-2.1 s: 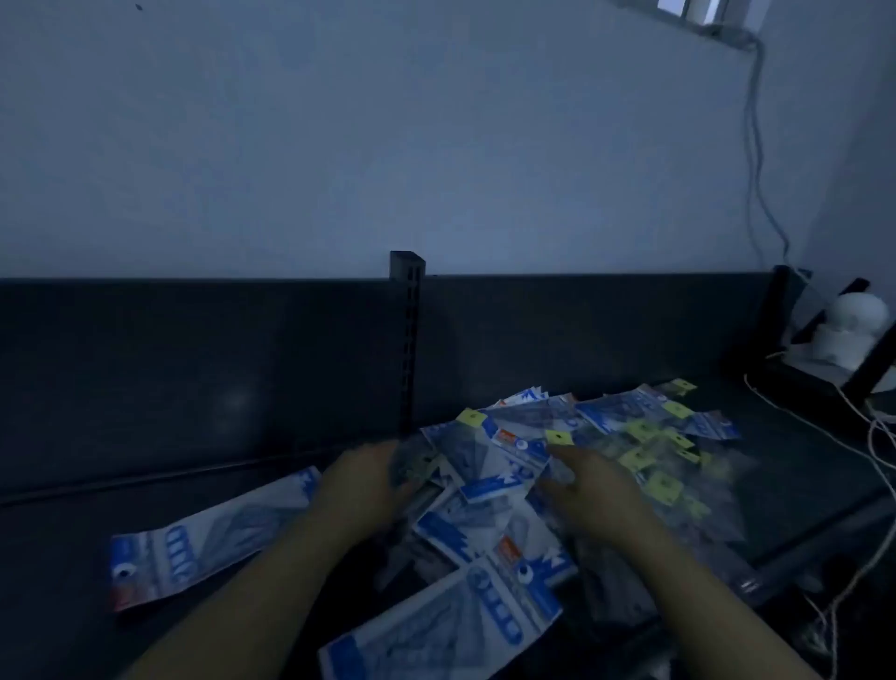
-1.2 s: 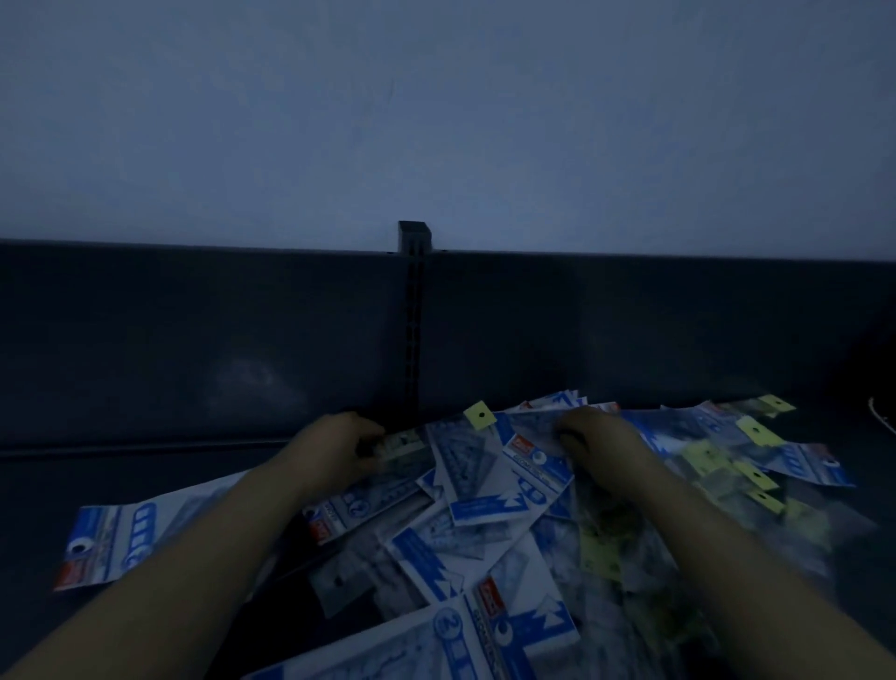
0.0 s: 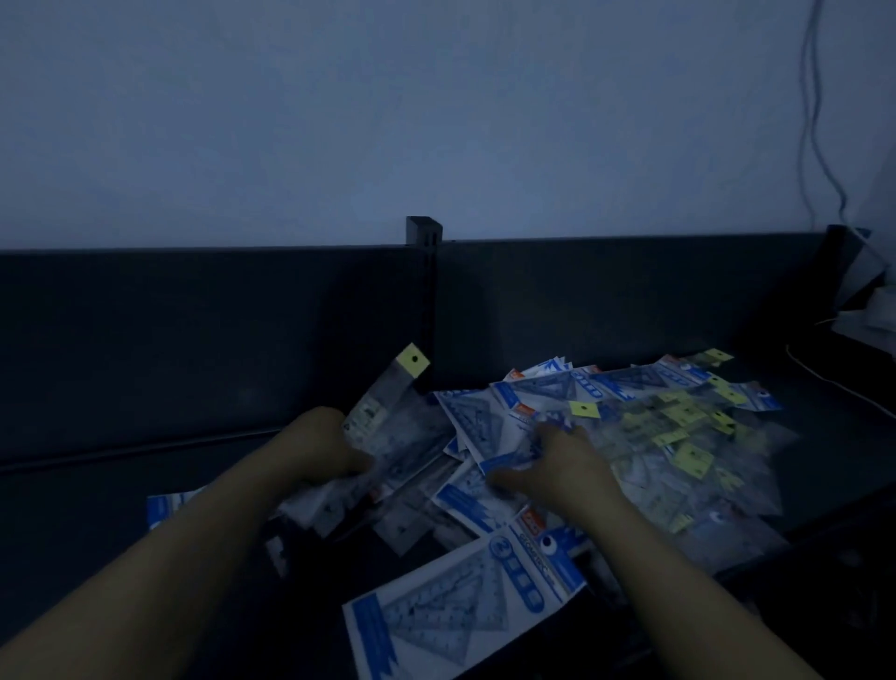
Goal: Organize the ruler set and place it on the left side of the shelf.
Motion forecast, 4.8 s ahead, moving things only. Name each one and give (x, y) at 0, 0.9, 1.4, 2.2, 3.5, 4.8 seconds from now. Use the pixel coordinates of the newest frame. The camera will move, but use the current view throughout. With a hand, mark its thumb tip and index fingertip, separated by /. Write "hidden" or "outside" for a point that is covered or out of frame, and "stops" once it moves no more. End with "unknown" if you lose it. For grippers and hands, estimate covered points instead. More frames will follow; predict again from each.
bunch of clear rulers in sleeves with a yellow tag: (371, 435) (460, 435) (339, 434) outside outside outside
left hand: (373, 458)/(358, 449) (469, 450)/(471, 434) (326, 452)/(328, 440) unknown
right hand: (490, 475)/(531, 432) (508, 461)/(518, 436) (360, 456)/(351, 432) outside unknown

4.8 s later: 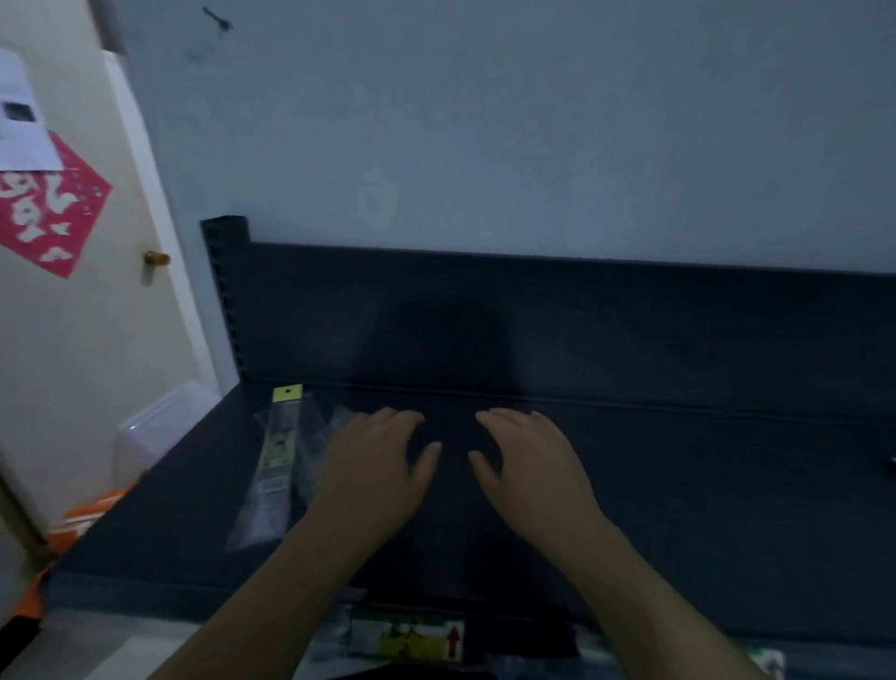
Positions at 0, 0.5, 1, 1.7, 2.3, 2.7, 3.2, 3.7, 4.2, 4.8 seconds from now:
left hand: (442, 437)/(424, 414) (763, 493)/(719, 457) outside outside outside outside outside outside outside outside/(888, 418)
right hand: (469, 443)/(472, 406) (822, 518)/(815, 469) outside outside outside outside outside outside outside outside

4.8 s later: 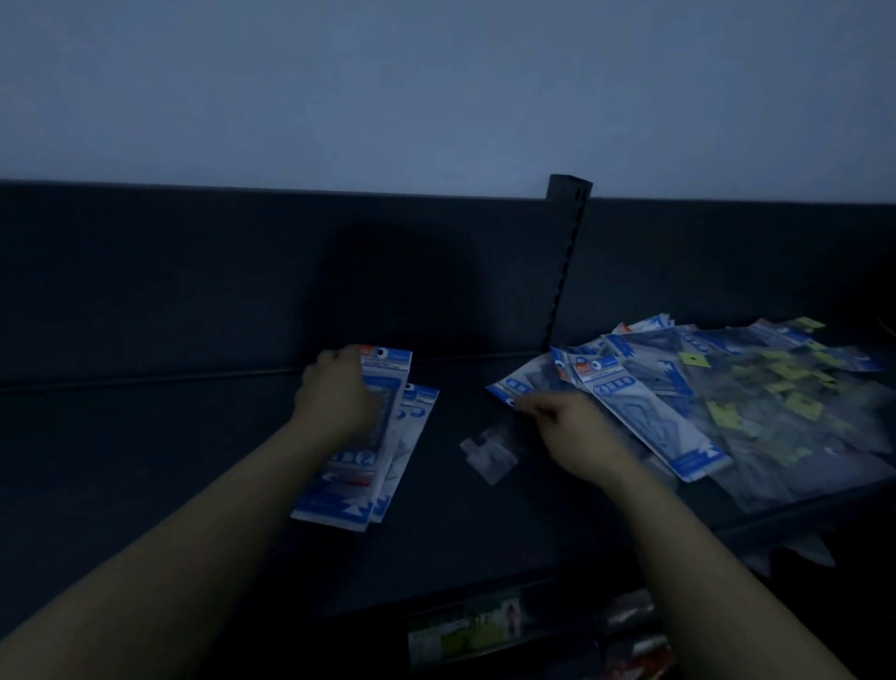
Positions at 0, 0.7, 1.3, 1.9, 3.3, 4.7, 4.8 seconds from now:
stack of blue and white set square packs: (367, 442) (406, 429) stops
bunch of clear rulers in plain sleeves: (490, 454) (574, 434) (586, 411) (573, 414) (486, 384) (605, 427) (607, 427)
left hand: (388, 391)/(364, 356) (545, 439)/(533, 428) (581, 442)/(537, 394) (577, 446)/(542, 401) (463, 389)/(460, 389) (606, 440)/(562, 407) (596, 434)/(568, 414)
right hand: (544, 416)/(515, 403) (616, 421)/(609, 382) (641, 406)/(638, 399) (636, 419)/(633, 416) (603, 423)/(608, 434) (668, 436)/(647, 444) (667, 430)/(662, 452)

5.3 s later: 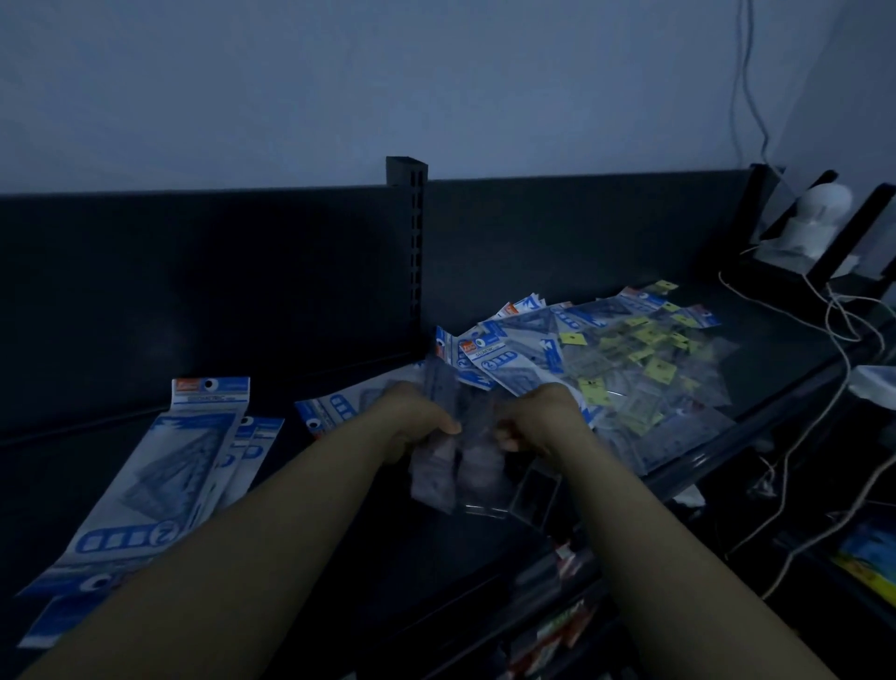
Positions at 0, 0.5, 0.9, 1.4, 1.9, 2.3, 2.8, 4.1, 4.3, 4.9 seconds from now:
bunch of clear rulers in plain sleeves: (455, 442) (391, 460) (337, 506) (334, 526) (96, 592) hidden hidden hidden hidden hidden
left hand: (462, 439)/(444, 416) (421, 445)/(397, 435) (371, 490)/(359, 463) (368, 512)/(346, 495) (187, 528)/(180, 503) outside unknown
right hand: (488, 415)/(497, 424) (433, 443)/(437, 444) (375, 496)/(376, 493) (375, 513)/(386, 483) (206, 529)/(224, 498) outside unknown

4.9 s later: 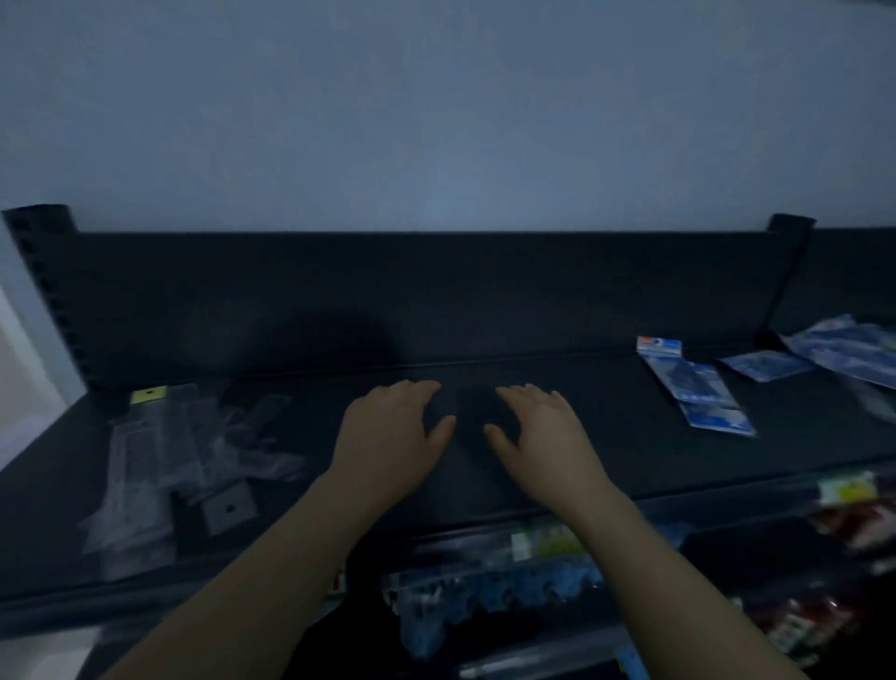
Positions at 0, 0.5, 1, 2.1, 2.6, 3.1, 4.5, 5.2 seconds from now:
bunch of clear rulers with yellow labels: hidden hidden outside (876, 394) (894, 391) (832, 381) (826, 367) (798, 369)
left hand: (456, 409)/(441, 373) (734, 402)/(706, 371) (884, 404)/(839, 375) (854, 387)/(831, 377) (891, 406)/(837, 382) (830, 388)/(800, 370) (839, 400)/(809, 389) (777, 382)/(772, 384)
right hand: (485, 417)/(494, 378) (759, 420)/(756, 383) outside outside outside outside/(887, 383) outside/(869, 402) (846, 408)/(855, 403)

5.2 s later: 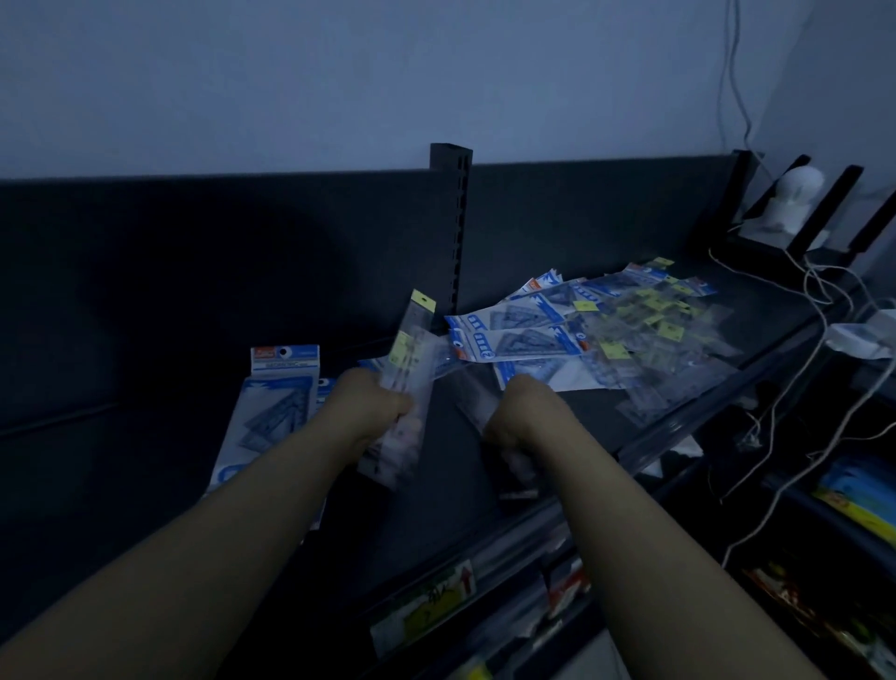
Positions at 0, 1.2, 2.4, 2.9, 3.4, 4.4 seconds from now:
bunch of clear rulers with yellow labels: (406, 393) (119, 488) hidden hidden hidden hidden
left hand: (409, 402)/(406, 405) (99, 461)/(112, 464) unknown
right hand: (494, 423)/(512, 407) (197, 437)/(205, 458) unknown

